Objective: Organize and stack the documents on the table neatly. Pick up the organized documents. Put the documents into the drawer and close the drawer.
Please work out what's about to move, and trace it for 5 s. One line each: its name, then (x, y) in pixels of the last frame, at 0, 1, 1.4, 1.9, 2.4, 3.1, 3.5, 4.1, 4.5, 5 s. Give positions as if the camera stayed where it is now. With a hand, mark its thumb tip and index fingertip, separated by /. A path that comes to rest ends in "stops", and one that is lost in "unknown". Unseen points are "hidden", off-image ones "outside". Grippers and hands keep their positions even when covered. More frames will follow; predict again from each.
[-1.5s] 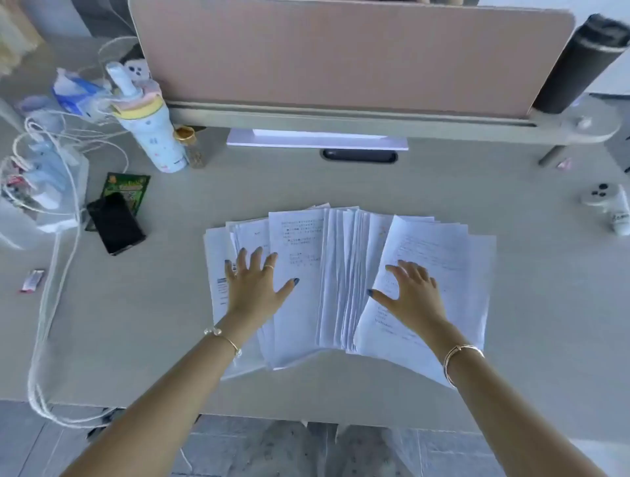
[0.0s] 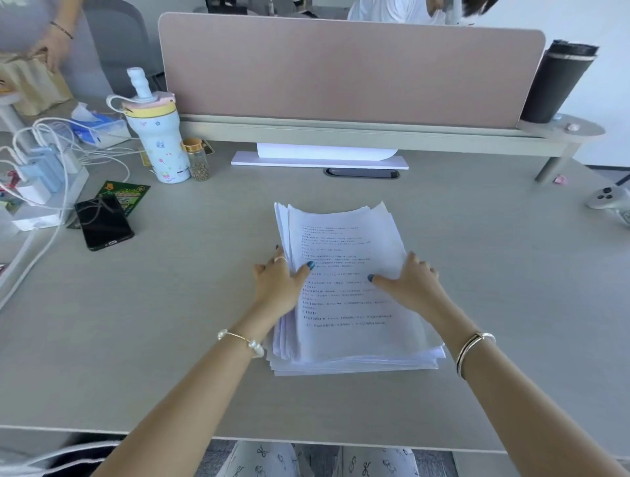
stack of white printed documents: (349, 290) (379, 174) (379, 192) (384, 208) (412, 198) (564, 223) outside outside outside outside
left hand: (311, 263)/(289, 253) (347, 236)/(321, 199) (346, 251)/(332, 232) (354, 238)/(332, 209) (372, 253)/(367, 246) (498, 279)/(498, 280) outside outside outside outside
right hand: (372, 275)/(405, 264) (403, 224)/(414, 202) (406, 244)/(408, 242) (430, 244)/(442, 218) (442, 258)/(443, 262) (607, 292)/(605, 292) outside outside outside outside

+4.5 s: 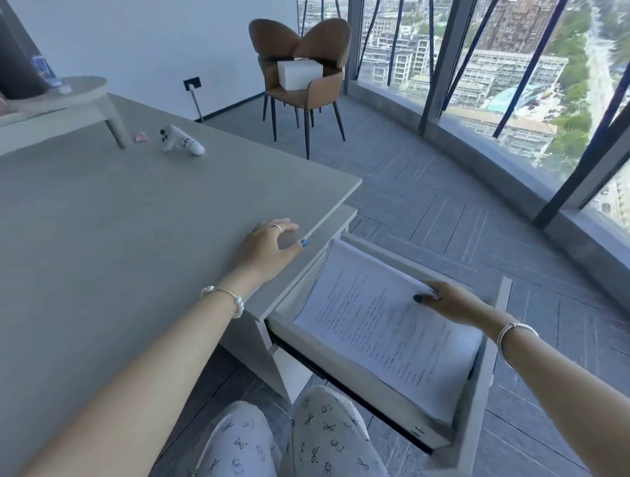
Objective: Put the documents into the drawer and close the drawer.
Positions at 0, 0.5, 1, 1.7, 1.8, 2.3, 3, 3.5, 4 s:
stack of white printed documents: (389, 327) (344, 307) (344, 307) (344, 307) (344, 307) (344, 307) (344, 307) hidden hidden
light gray cabinet drawer: (389, 349) (389, 349) (374, 334) (363, 324) (363, 323) (360, 319) (325, 294) (313, 280) (314, 278)
left hand: (302, 240)/(296, 225) (303, 241)/(299, 228) (305, 239)/(302, 230) (297, 238)/(297, 228) (296, 238)/(297, 226) (302, 229)/(284, 208) (303, 230)/(290, 214) (303, 228)/(290, 214) (303, 232)/(291, 220)
right hand: (415, 297)/(410, 292) (417, 316)/(425, 286) (400, 298)/(404, 290) (393, 361)/(425, 287) (395, 362)/(427, 286) (394, 360)/(424, 287) (321, 309)/(357, 256) (291, 288)/(329, 245) (294, 291)/(322, 262)

